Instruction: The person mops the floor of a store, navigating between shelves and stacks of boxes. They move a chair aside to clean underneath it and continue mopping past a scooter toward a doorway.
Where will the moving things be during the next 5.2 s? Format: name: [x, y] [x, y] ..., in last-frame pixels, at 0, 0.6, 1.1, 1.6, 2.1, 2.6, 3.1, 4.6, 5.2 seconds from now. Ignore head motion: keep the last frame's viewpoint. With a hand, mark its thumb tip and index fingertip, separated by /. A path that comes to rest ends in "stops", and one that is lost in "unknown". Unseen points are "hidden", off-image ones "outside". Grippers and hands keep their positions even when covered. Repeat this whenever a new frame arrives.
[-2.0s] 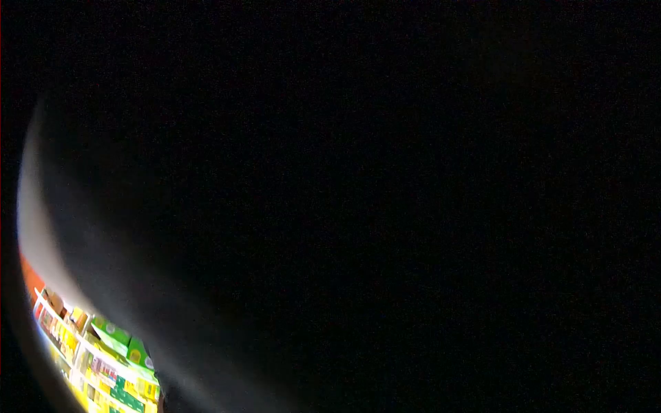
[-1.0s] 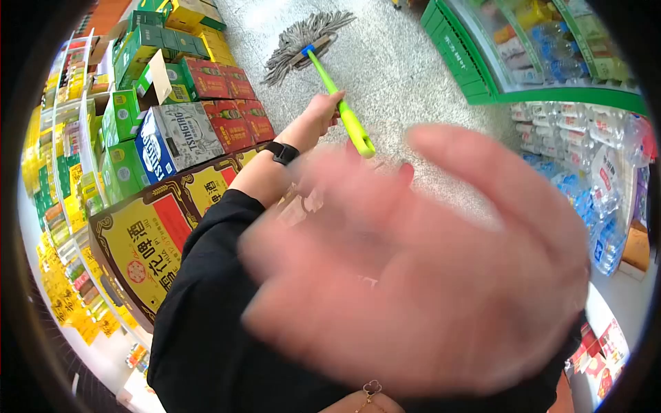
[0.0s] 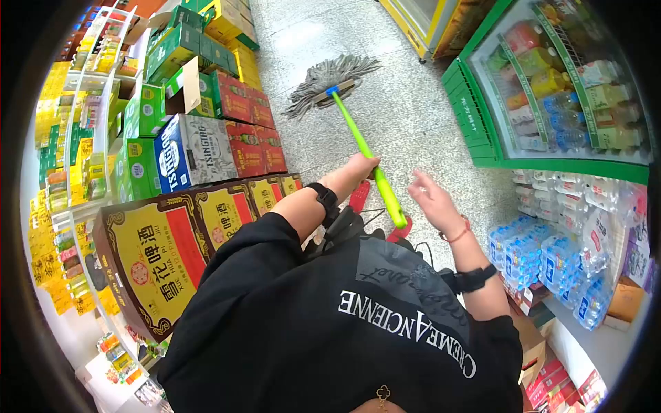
string mop with green handle: [346, 116] [400, 155] [376, 80] [412, 78] [472, 193] [472, 179] [457, 154] [482, 184] [476, 178]
left hand: [381, 159]/[375, 168] [454, 229]/[448, 235] [419, 130]/[413, 140] [448, 143]/[439, 152] [480, 264]/[469, 259] [463, 233]/[460, 226] outside/[582, 387] unknown
right hand: [416, 188]/[421, 170] [467, 279]/[467, 257] [437, 164]/[439, 148] [466, 181]/[467, 164] [493, 317]/[497, 300] [481, 283]/[484, 265] [472, 265]/[475, 249] [491, 270]/[490, 258] [490, 266]/[487, 254]

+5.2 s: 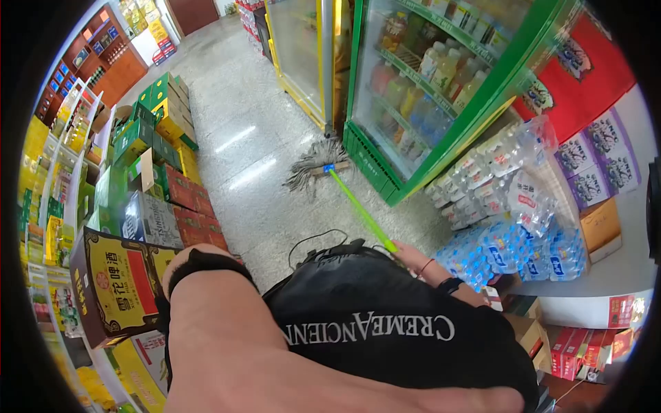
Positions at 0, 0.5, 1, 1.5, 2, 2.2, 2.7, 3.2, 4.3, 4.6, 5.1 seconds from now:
string mop with green handle: [343, 186] [349, 181] [352, 183] [336, 188] [327, 188] [318, 186] [317, 184] [325, 180] [308, 188] [315, 237] [338, 269]
right hand: [391, 252]/[387, 246] [395, 250]/[391, 243] [395, 254]/[391, 248] [392, 255]/[388, 246] [390, 255]/[384, 247] [389, 258]/[385, 248] [391, 259]/[389, 247] [383, 265]/[383, 251] [331, 263]/[340, 249] [347, 331]/[353, 313] [373, 370]/[376, 354]

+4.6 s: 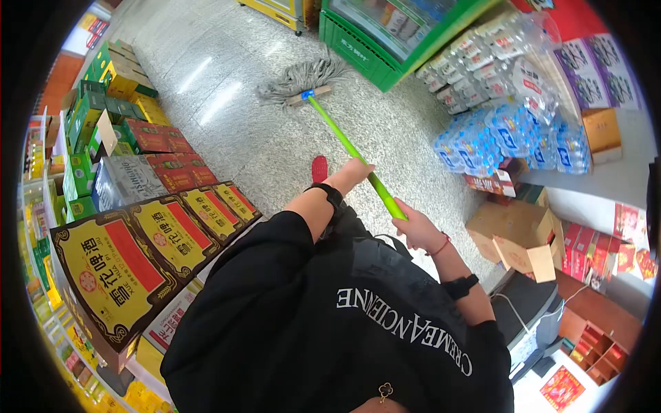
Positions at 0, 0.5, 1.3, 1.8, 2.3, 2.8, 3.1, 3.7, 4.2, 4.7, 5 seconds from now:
string mop with green handle: [326, 119] [363, 151] [431, 164] [475, 228] [488, 171] [496, 202] [499, 263] [498, 280] [507, 267] [511, 294] [508, 290]
left hand: [374, 167]/[363, 170] [396, 202]/[388, 206] [438, 214]/[430, 218] [469, 270]/[464, 275] [476, 201]/[467, 205] [485, 244]/[475, 244] [494, 293]/[484, 291] [492, 295]/[485, 297] [495, 274]/[488, 276] [515, 315]/[508, 317] [517, 316]/[511, 312]
right hand: [398, 222]/[396, 199] [435, 265]/[432, 245] [479, 274]/[478, 258] [489, 326]/[491, 313] [500, 257]/[500, 246] [504, 291]/[505, 276] [507, 335]/[507, 321] [509, 338]/[510, 327] [520, 322]/[518, 310] [526, 351]/[526, 342] [529, 349]/[530, 337]

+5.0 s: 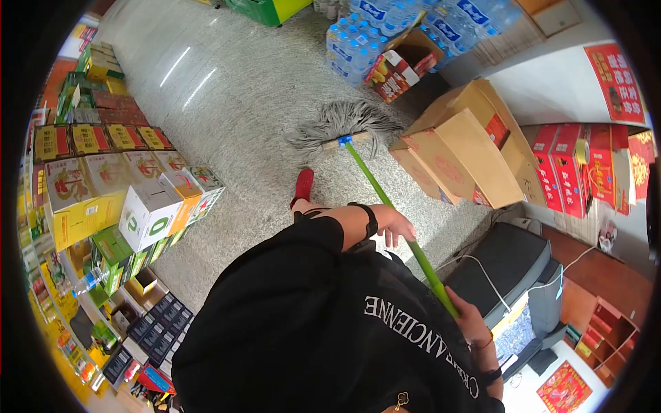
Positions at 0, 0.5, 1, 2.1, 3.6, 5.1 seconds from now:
string mop with green handle: [364, 168] [251, 87] [206, 113] [167, 126] [178, 329] [106, 317]
left hand: [416, 238]/[413, 234] [309, 140]/[311, 132] [272, 143]/[265, 136] [225, 127]/[225, 128] [197, 309]/[204, 304] [117, 328]/[122, 325]
right hand: [447, 315]/[450, 287] [314, 174]/[317, 148] [279, 173]/[274, 145] [221, 158]/[222, 137] [207, 334]/[208, 327] [121, 326]/[121, 327]

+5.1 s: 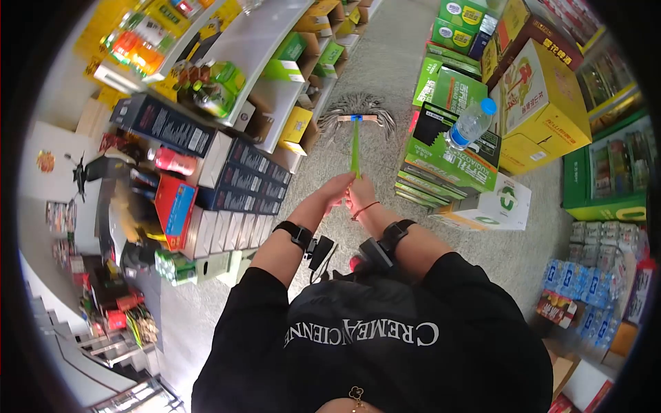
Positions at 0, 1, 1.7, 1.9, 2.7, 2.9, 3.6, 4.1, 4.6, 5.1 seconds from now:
string mop with green handle: [356, 134] [342, 25] outside outside outside outside outside outside outside outside
left hand: [355, 173]/[360, 183] [353, 43]/[353, 51] [388, 11]/[385, 15] outside outside outside outside outside outside outside
right hand: [352, 180]/[349, 180] [341, 36]/[341, 37] outside outside outside outside outside outside outside outside

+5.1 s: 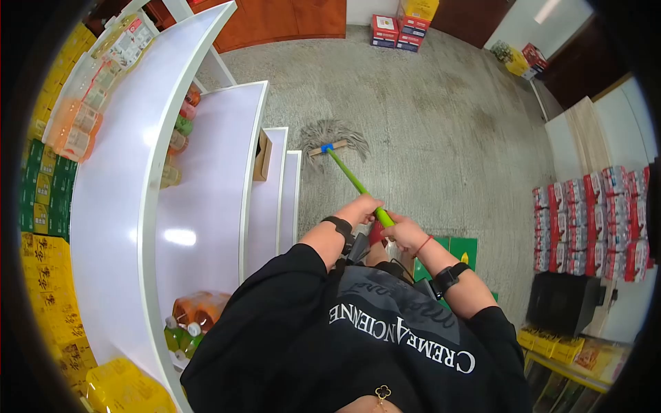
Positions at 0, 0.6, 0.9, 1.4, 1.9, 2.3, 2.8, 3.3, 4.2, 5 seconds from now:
string mop with green handle: [340, 163] [333, 68] [315, 43] [288, 15] [264, 9] [240, 17] [204, 29] [176, 48] [135, 111] [108, 171]
left hand: [384, 204]/[380, 211] [373, 93]/[370, 100] [358, 59]/[356, 65] [329, 21]/[328, 26] [299, 4]/[300, 8] [273, 8]/[274, 12] [229, 10]/[231, 16] [194, 27]/[197, 34] [144, 88]/[147, 96] [113, 154]/[118, 159]
right hand: [384, 233]/[383, 225] [381, 91]/[377, 90] [364, 52]/[360, 53] [332, 8]/[328, 11] outside outside outside/[230, 5] [198, 12]/[195, 20] [143, 71]/[141, 81] [107, 139]/[109, 147]

